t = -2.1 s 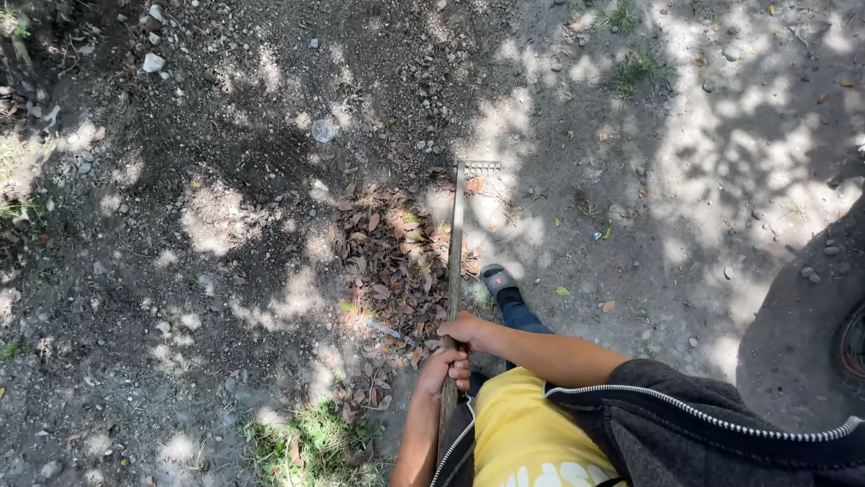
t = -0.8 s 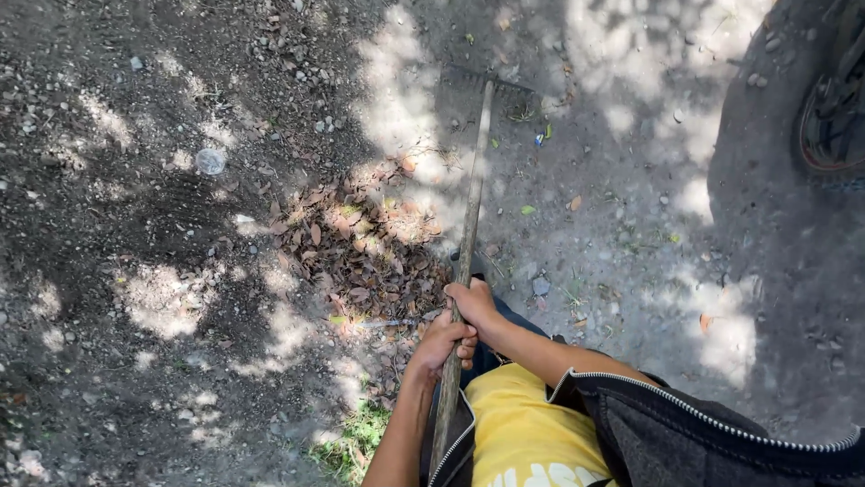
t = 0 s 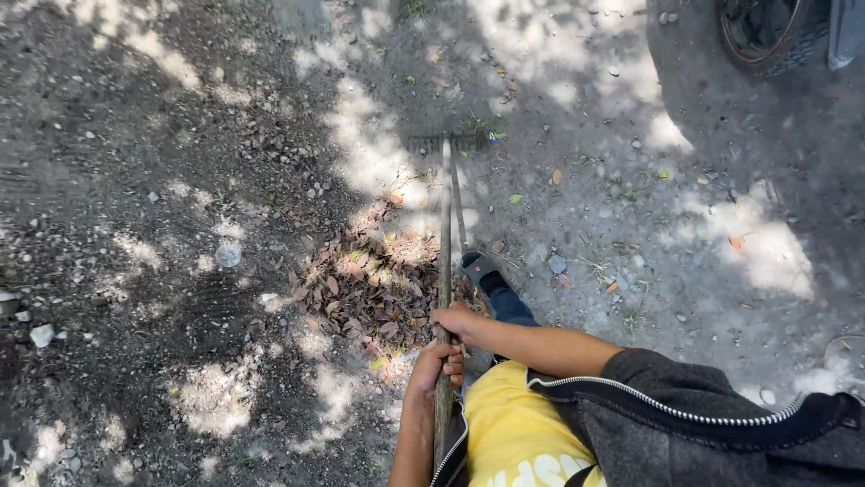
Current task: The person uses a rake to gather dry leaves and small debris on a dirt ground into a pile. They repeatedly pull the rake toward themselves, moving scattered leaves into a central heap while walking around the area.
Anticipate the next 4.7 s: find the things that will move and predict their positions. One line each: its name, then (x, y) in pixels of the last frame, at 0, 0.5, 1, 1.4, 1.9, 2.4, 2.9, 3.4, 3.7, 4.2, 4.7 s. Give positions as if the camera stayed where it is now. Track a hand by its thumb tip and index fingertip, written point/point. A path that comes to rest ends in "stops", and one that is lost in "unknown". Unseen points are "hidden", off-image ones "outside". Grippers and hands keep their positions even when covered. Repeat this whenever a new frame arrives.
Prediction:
wooden-handled metal rake: (445, 271) (433, 367) (407, 377) (409, 365) (389, 382) (380, 418) (278, 340) (274, 318) (280, 336) (283, 310) (367, 343)
pile of dry brown leaves: (376, 281) (383, 301) (370, 305) (371, 302) (368, 310) (368, 321) (347, 278) (347, 278) (347, 278) (347, 278) (360, 294)
left hand: (459, 350)/(456, 342) (454, 458)/(446, 457) (439, 437)/(435, 443) (443, 433)/(436, 432) (432, 443)/(430, 443) outside/(432, 484) (320, 352)/(315, 352) (331, 345)/(327, 350) (360, 374)/(358, 374) (329, 319)/(328, 321) (454, 359)/(451, 367)
right hand: (428, 319)/(433, 325) (424, 418)/(429, 425) (409, 422)/(411, 425) (412, 415)/(419, 415) (403, 427)/(407, 429) (408, 476)/(410, 470) (295, 362)/(299, 343) (307, 359)/(311, 344) (334, 380)/(335, 378) (306, 335)/(310, 330) (426, 376)/(423, 373)

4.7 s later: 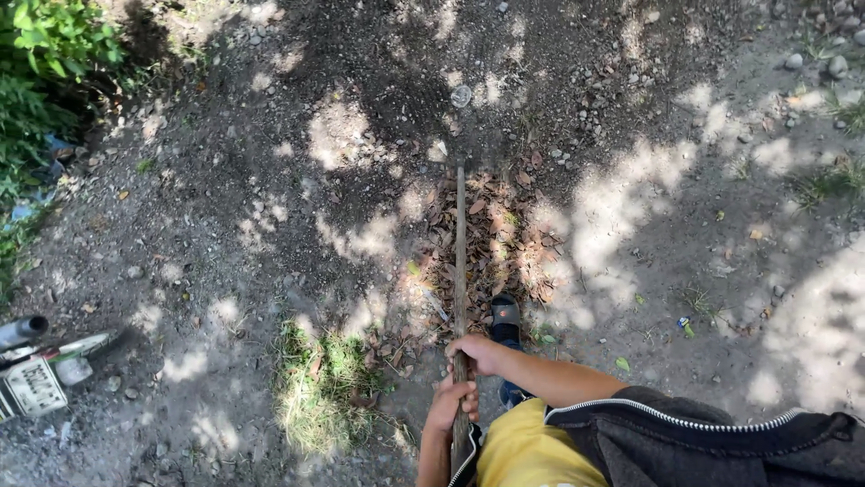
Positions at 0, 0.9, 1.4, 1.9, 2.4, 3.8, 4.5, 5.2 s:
wooden-handled metal rake: (459, 291) (437, 231) (454, 267) (512, 253) (516, 254) (500, 278) (484, 269) (518, 305)
pile of dry brown leaves: (481, 250) (482, 232) (482, 232) (482, 232) (482, 232) (472, 247) (473, 268) (473, 268)
left hand: (477, 384)/(468, 384) (456, 262)/(450, 258) (486, 359)/(481, 361) (528, 332)/(526, 322) (528, 306)/(530, 302) (524, 345)/(518, 350) (513, 307)/(510, 304) (579, 369)/(572, 376)
right hand: (447, 356)/(448, 352) (435, 255)/(444, 247) (457, 341)/(457, 340) (490, 310)/(496, 311) (498, 278)/(500, 286) (494, 331)/(496, 334) (473, 291)/(481, 299) (512, 310)/(516, 312)

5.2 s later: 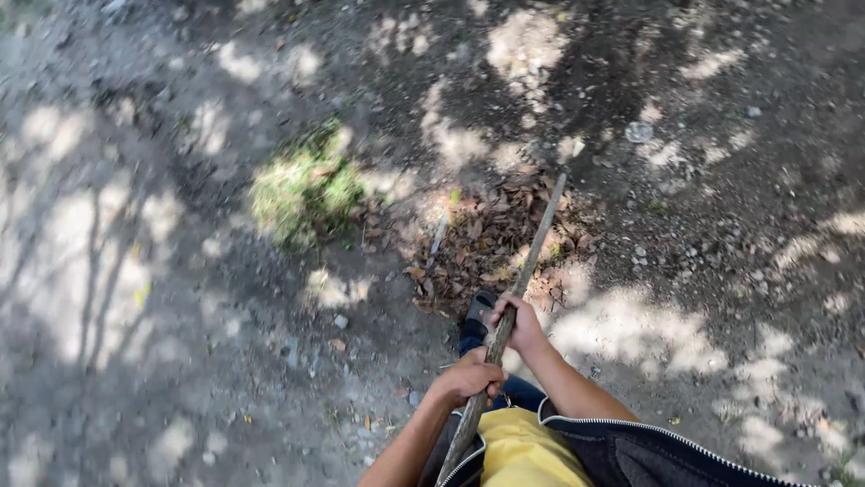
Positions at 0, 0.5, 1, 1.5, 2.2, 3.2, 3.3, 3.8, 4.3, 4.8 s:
wooden-handled metal rake: (516, 295) (546, 377) (524, 400) (572, 345) (561, 352) (572, 362) (564, 351) (549, 359) (554, 366) (597, 362)
pile of dry brown leaves: (493, 241) (493, 241) (493, 241) (493, 241) (493, 241) (493, 241) (493, 241) (493, 241) (493, 241) (566, 290)
left hand: (505, 376)/(497, 374) outside (531, 391)/(528, 399) (592, 412)/(590, 421) (567, 385)/(580, 386) (580, 404)/(598, 394) (561, 365)/(581, 361) (554, 396)/(575, 392) (585, 415)/(582, 405) (615, 404)/(608, 401)
right hand: (502, 294)/(504, 299) (537, 328)/(539, 337) outside (556, 317)/(549, 324) (580, 267)/(571, 275) (545, 240)/(545, 231) (538, 255)/(522, 261) (527, 347)/(530, 349) (526, 365)/(535, 376) (570, 386)/(574, 395)

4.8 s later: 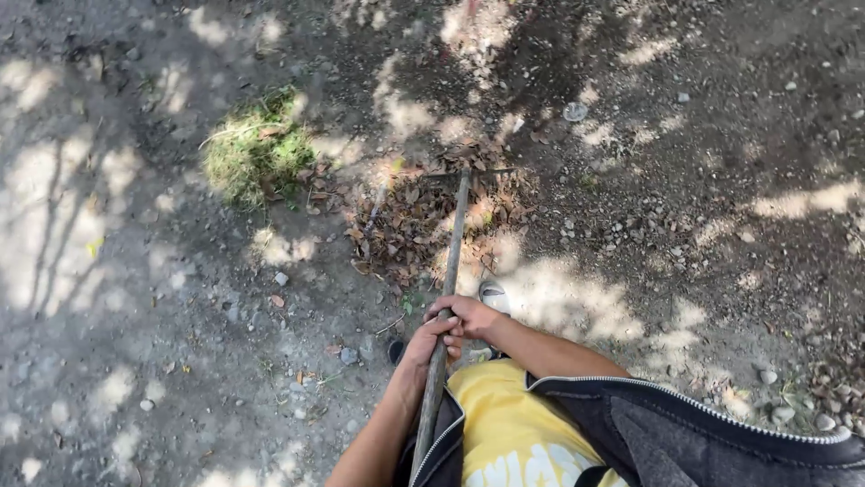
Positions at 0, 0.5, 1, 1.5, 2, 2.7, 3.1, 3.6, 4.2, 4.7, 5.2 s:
wooden-handled metal rake: (450, 284) (491, 242) (477, 255) (439, 274) (412, 257) (419, 281) (397, 279) (403, 291) (403, 291) (436, 287) (486, 326)
pile of dry brown leaves: (435, 223) (441, 208) (441, 208) (427, 213) (416, 217) (410, 224) (399, 230) (399, 233) (412, 217) (420, 215) (454, 271)
left hand: (458, 320)/(455, 319) (495, 286)/(495, 280) (463, 322)/(467, 312) (424, 370)/(426, 359) (415, 298)/(416, 295) (423, 347)/(422, 354) (407, 324)/(410, 335) (426, 362)/(418, 359) (432, 334)/(424, 335) (483, 346)/(472, 351) (533, 364)/(526, 369)
right hand: (426, 306)/(429, 314) (472, 248)/(474, 256) (448, 284)/(446, 294) (409, 327)/(409, 329) (401, 274)/(408, 280) (402, 319)/(409, 327) (385, 313)/(391, 323) (397, 331)/(402, 337) (404, 327)/(410, 330) (445, 339)/(453, 345) (493, 355)/(500, 360)

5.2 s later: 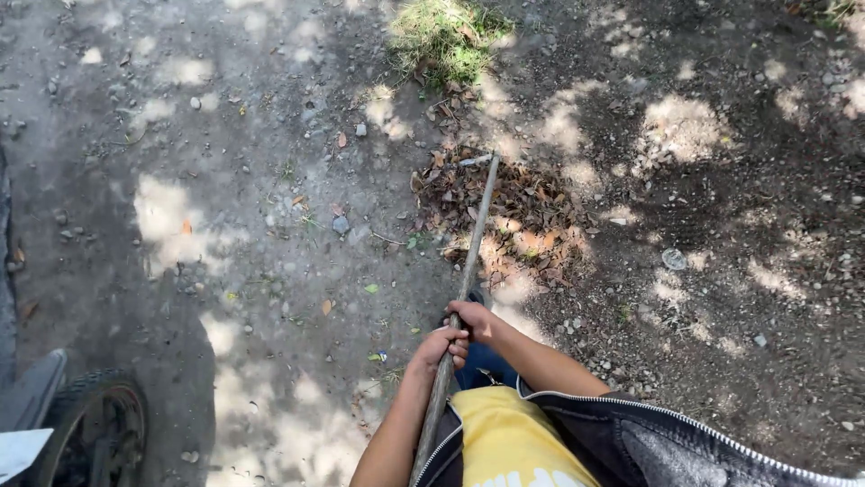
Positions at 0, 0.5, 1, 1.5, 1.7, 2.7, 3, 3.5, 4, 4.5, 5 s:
wooden-handled metal rake: (466, 281) (487, 316) (471, 282) (475, 323) (480, 350) (542, 306) (567, 284) (558, 291) (557, 304) (543, 300) (542, 323)
pile of dry brown leaves: (497, 214) (498, 224) (504, 221) (502, 234) (500, 239) (522, 219) (519, 219) (521, 218) (522, 221) (522, 220) (516, 229)
left hand: (470, 334)/(461, 332) (485, 440)/(473, 433) (489, 345)/(476, 350) (500, 416)/(491, 416) (508, 474)/(498, 467) (554, 419)/(546, 415) (570, 376)/(565, 372) (556, 347)/(555, 348) (554, 359)/(544, 364) (543, 352)/(532, 358) (544, 439)/(532, 440)
right hand: (444, 309)/(444, 319) (459, 405)/(458, 409) (457, 328)/(462, 338) (466, 377)/(474, 379) (470, 418)/(477, 423) (517, 352)/(518, 352) (537, 321)/(539, 314) (528, 350)/(519, 341) (531, 341)/(533, 348) (521, 330)/(522, 341) (515, 338)/(520, 339)

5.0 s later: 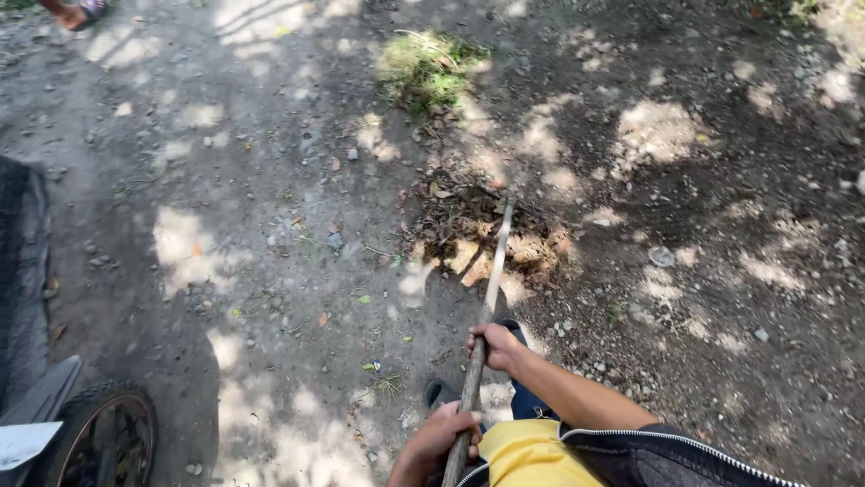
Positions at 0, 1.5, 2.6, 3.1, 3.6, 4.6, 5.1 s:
wooden-handled metal rake: (488, 311) (439, 271) (458, 160) (454, 158) (475, 146) (510, 110) (496, 124)
pile of dry brown leaves: (487, 237) (483, 216) stops
left hand: (482, 416)/(473, 419) (411, 274)/(421, 275) (452, 166)/(473, 150) (449, 161)/(470, 146) (468, 150)/(489, 137) (504, 129)/(528, 110) (493, 133)/(507, 118)
right hand: (470, 331)/(473, 331) (424, 273)/(426, 294) (533, 93)/(536, 93) (536, 135)/(537, 135) (465, 89)/(462, 90) (487, 27)/(495, 36) (465, 130)/(467, 131)

